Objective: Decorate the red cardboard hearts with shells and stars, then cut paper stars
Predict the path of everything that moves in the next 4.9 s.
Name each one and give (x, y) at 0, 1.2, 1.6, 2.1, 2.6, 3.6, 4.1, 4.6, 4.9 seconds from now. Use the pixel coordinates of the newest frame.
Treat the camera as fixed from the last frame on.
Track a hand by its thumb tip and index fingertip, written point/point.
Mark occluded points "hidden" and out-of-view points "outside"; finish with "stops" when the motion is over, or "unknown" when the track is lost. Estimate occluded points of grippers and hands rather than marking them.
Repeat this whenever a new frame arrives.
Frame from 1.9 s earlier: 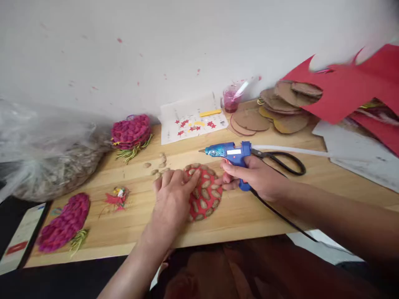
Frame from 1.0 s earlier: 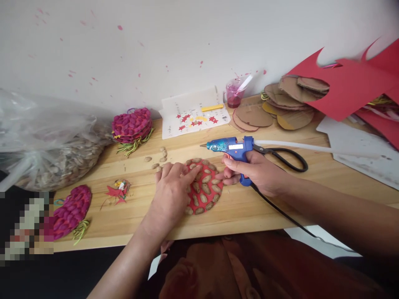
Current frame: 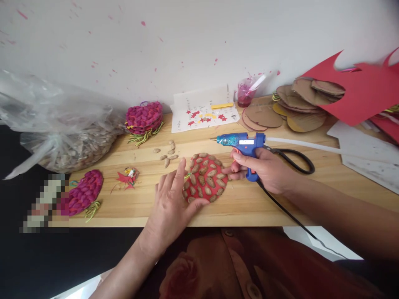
blue hot glue gun: (246, 144) (252, 137) (252, 136) (254, 135) (249, 138) (252, 137) (255, 131) (287, 119) (269, 137)
red cardboard heart with shells and green loop: (204, 178) (217, 178) (226, 182) (226, 181) (224, 180) (211, 172) stops
small tan shell: hidden hidden hidden hidden hidden (190, 182) (191, 173) (217, 129) (211, 132)
left hand: (202, 196)/(185, 159) (220, 184)/(227, 183) (225, 177)/(227, 179) (224, 176)/(226, 179) (222, 171)/(224, 174) (188, 182)/(187, 184) (188, 174)/(186, 175) (217, 130)/(213, 136) (212, 134)/(210, 140)
right hand: (231, 155)/(234, 159) (236, 146)/(241, 149) (235, 147)/(240, 151) (237, 147)/(241, 151) (238, 149)/(241, 152) (240, 149)/(242, 157) (241, 140)/(241, 146) (272, 125)/(258, 138) (255, 145)/(248, 157)

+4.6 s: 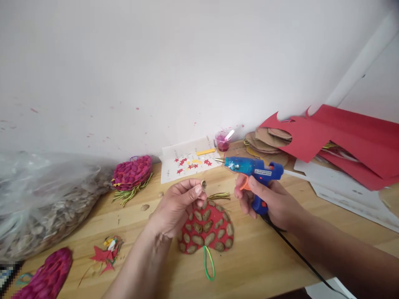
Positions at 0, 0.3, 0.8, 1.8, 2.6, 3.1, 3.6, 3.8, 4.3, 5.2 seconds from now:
blue hot glue gun: (257, 172) (249, 187) (248, 191) (247, 191) (248, 190) (248, 190) (248, 189) (250, 193) (247, 196) (246, 195)
right hand: (247, 178)/(240, 188) (239, 198)/(237, 207) (235, 202)/(240, 214) (236, 203)/(243, 216) (237, 201)/(241, 214) (236, 200)/(240, 213) (236, 200)/(242, 212) (236, 204)/(239, 214) (233, 209)/(244, 224) (234, 208)/(245, 223)

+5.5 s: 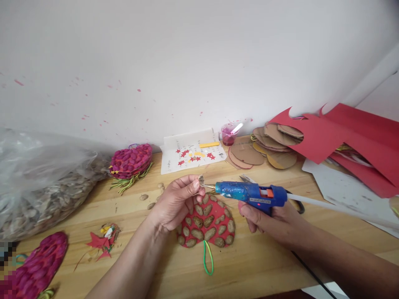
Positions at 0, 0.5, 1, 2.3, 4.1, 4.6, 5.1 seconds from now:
blue hot glue gun: (254, 194) (253, 194) (247, 181) (243, 184) stops
red cardboard heart with shells and green loop: (206, 222) (206, 222) (206, 222) (213, 223) (210, 231) stops
small tan shell: (201, 180) (202, 180) (216, 201) hidden (213, 208) stops
left hand: (201, 184)/(200, 186) (202, 183)/(201, 186) (212, 200)/(213, 201) unknown
right hand: (240, 207)/(249, 221) (240, 207)/(249, 221) (234, 189)/(236, 196) (233, 190)/(228, 194) (234, 192)/(229, 198) stops

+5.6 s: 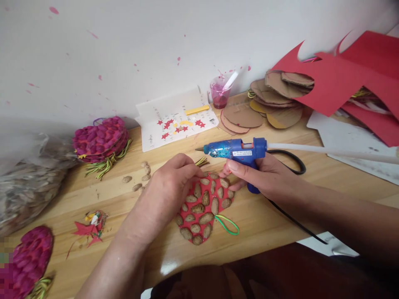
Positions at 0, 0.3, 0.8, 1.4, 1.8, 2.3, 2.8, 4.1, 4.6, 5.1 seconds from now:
blue hot glue gun: (241, 153) (240, 151) (240, 149) (242, 149) (241, 150) (241, 150) (239, 150) (240, 152) (237, 158) (236, 160)
red cardboard heart with shells and green loop: (203, 204) (202, 204) (204, 204) (207, 204) (207, 205) (207, 204) (202, 205) (202, 210) (198, 213) (198, 216)
left hand: (193, 176)/(201, 177) (194, 176)/(201, 178) (189, 189)/(213, 177) (194, 202)/(209, 178) (198, 199)/(209, 175) (198, 197)/(209, 180) (180, 191)/(188, 167) (163, 215)/(176, 192) (158, 225)/(169, 211) (154, 235)/(157, 228)
right hand: (227, 164)/(223, 171) (227, 163)/(224, 171) (227, 160)/(225, 170) (228, 159)/(227, 170) (228, 160)/(227, 171) (227, 160)/(227, 173) (226, 163)/(228, 173) (226, 165)/(227, 171) (226, 173)/(226, 177) (226, 177)/(227, 179)

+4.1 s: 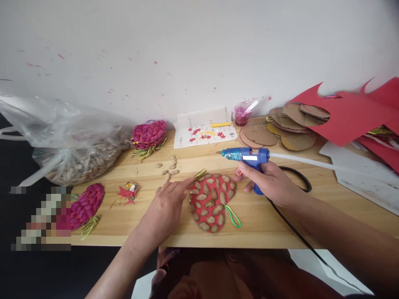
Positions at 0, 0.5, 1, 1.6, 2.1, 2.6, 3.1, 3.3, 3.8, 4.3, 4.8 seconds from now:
blue hot glue gun: (249, 158) (245, 161) (245, 161) (246, 160) (244, 160) (244, 158) (247, 158) (244, 159) (244, 162) (240, 168) (236, 169)
left hand: (182, 194)/(194, 180) (176, 201)/(185, 195) (173, 206)/(175, 203) (173, 208)/(167, 208) (180, 209)/(178, 201) (186, 210)/(184, 190) (173, 208)/(178, 200) (176, 201)/(178, 203) (192, 186)/(199, 184) (186, 197)/(198, 183) (186, 198)/(200, 183)
right hand: (237, 164)/(237, 172) (235, 168)/(235, 176) (235, 171)/(236, 177) (234, 169)/(236, 176) (235, 167)/(235, 176) (239, 164)/(235, 175) (239, 163)/(237, 175) (237, 165)/(235, 176) (236, 168)/(231, 178) (230, 178)/(221, 178) (227, 178)/(222, 181)

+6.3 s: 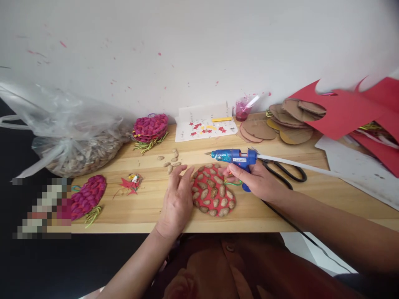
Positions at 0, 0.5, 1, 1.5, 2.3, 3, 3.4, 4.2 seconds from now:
blue hot glue gun: (238, 158) (238, 158) (240, 155) (249, 149) (250, 148) (248, 149) (248, 149) (247, 152)
left hand: (186, 185)/(196, 170) (190, 186)/(202, 176) (189, 188)/(202, 177) (196, 175)/(201, 173) (203, 172)/(204, 173) (200, 169)/(202, 171) (201, 168)/(207, 166) (209, 203)/(196, 160)
right hand: (228, 166)/(225, 170) (229, 167)/(226, 171) (232, 163)/(227, 166) (239, 154)/(235, 161) (239, 151)/(237, 164) (240, 152)/(239, 166) (239, 154)/(238, 167) (243, 155)/(241, 172)

